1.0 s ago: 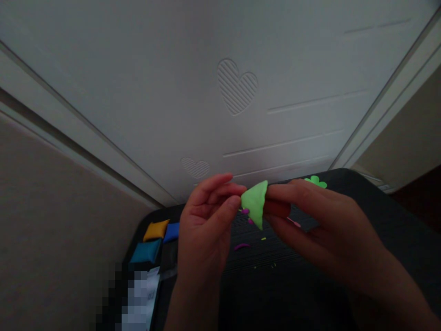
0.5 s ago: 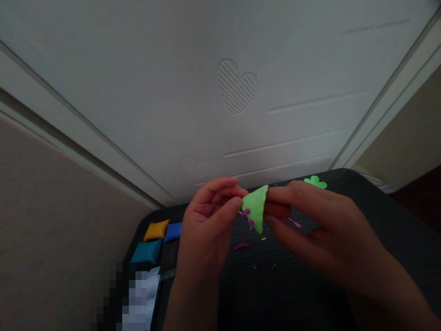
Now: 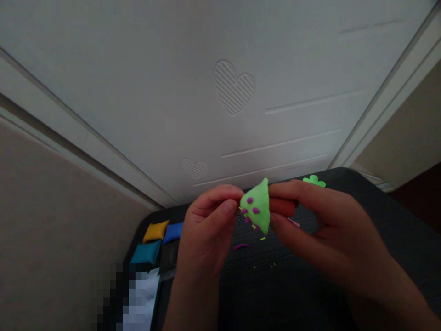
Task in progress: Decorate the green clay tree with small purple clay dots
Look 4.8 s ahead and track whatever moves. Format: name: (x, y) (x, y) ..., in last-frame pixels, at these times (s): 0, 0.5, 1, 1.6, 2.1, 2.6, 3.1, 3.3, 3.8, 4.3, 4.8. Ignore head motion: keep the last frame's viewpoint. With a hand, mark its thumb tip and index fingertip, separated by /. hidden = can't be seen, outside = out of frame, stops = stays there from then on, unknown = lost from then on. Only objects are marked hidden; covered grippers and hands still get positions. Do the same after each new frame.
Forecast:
green clay tree with purple dots and brown trunk: (260, 206) (262, 209) (263, 208) (274, 167) (278, 158) (269, 164) (253, 172) (252, 174) (236, 172) (258, 186) (260, 187)
left hand: (235, 203)/(237, 194) (238, 209)/(243, 200) (238, 209)/(242, 200) (213, 191)/(219, 184) (233, 189)/(232, 181) (242, 188)/(241, 178) (245, 188)/(245, 177) (251, 191)/(250, 178) (239, 185)/(239, 174) (258, 193)/(260, 182) (262, 196)/(262, 189)
right hand: (270, 227)/(254, 199) (269, 227)/(254, 199) (268, 220)/(253, 199) (277, 173)/(272, 162) (282, 163)/(286, 159) (267, 173)/(267, 160) (256, 179)/(247, 174) (255, 182)/(247, 171) (255, 184)/(250, 174) (275, 171)/(268, 171) (272, 171)/(266, 171)

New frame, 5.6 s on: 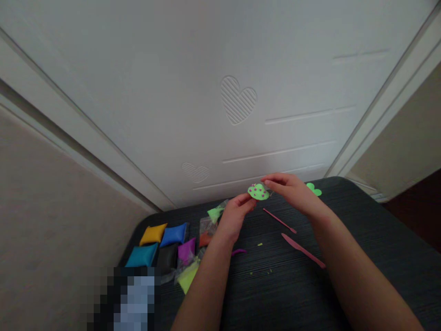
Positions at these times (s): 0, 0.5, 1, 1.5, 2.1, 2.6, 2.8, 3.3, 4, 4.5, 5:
green clay tree with purple dots and brown trunk: (258, 192) (259, 193) (258, 195) (259, 196) (256, 204) (255, 217) (256, 216) (262, 219) stops
left hand: (257, 200)/(261, 193) (257, 201)/(261, 191) (256, 202)/(258, 192) (257, 204)/(259, 196) (245, 203)/(246, 200) (233, 195)/(234, 193) (233, 195)/(234, 193) (241, 212)/(245, 211) (252, 273)/(257, 264) (269, 325)/(264, 302) outside/(266, 304)
right hand: (266, 183)/(261, 182) (266, 187)/(260, 186) (264, 191)/(258, 189) (264, 191)/(259, 191) (260, 197)/(256, 200) (257, 210)/(255, 212) (257, 210)/(255, 212) (266, 194)/(262, 191) (293, 291)/(280, 281) outside/(265, 314) outside/(268, 316)

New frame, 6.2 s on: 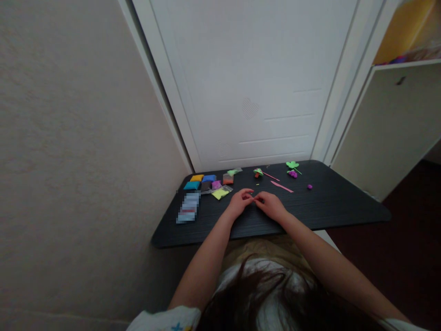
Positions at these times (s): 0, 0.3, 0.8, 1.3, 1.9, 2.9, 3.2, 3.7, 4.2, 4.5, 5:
left hand: (253, 197)/(253, 192) (249, 195)/(248, 193) (246, 192)/(245, 190) (246, 193)/(245, 192) (245, 193)/(244, 192) (243, 191)/(243, 191) stops
right hand: (255, 201)/(255, 199) (260, 194)/(260, 193) (253, 188)/(252, 188) (255, 188)/(255, 186) (257, 186)/(258, 185) (259, 183)/(259, 182) stops

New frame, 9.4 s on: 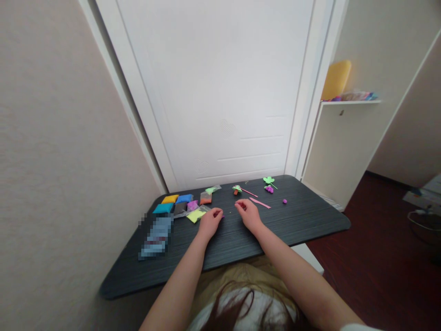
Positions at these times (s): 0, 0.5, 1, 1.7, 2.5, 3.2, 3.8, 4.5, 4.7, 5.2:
right hand: (237, 205)/(237, 202) (236, 205)/(237, 203) (238, 204)/(238, 201) (237, 205)/(237, 203) (236, 206)/(236, 204) (236, 207)/(237, 205) (236, 207)/(237, 205) (236, 207)/(236, 203) (236, 207)/(235, 204) (230, 214)/(229, 212)

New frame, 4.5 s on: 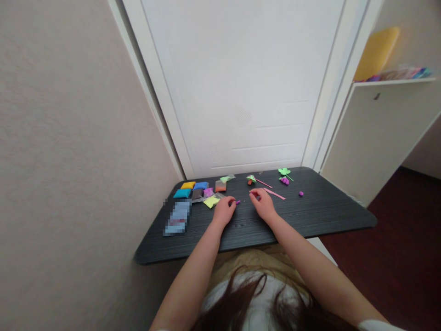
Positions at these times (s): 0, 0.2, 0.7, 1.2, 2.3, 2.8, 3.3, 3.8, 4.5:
left hand: (236, 202)/(235, 200) (236, 201)/(236, 200) (239, 199)/(242, 199) (239, 199)/(243, 199) (230, 194)/(234, 194) (230, 194)/(234, 194) (230, 194)/(234, 194) (226, 193)/(229, 191) (221, 191)/(225, 193)
right hand: (250, 195)/(251, 192) (250, 195)/(250, 192) (245, 201)/(244, 199) (244, 202)/(239, 198) (258, 195)/(259, 193) (261, 196)/(261, 193) stops

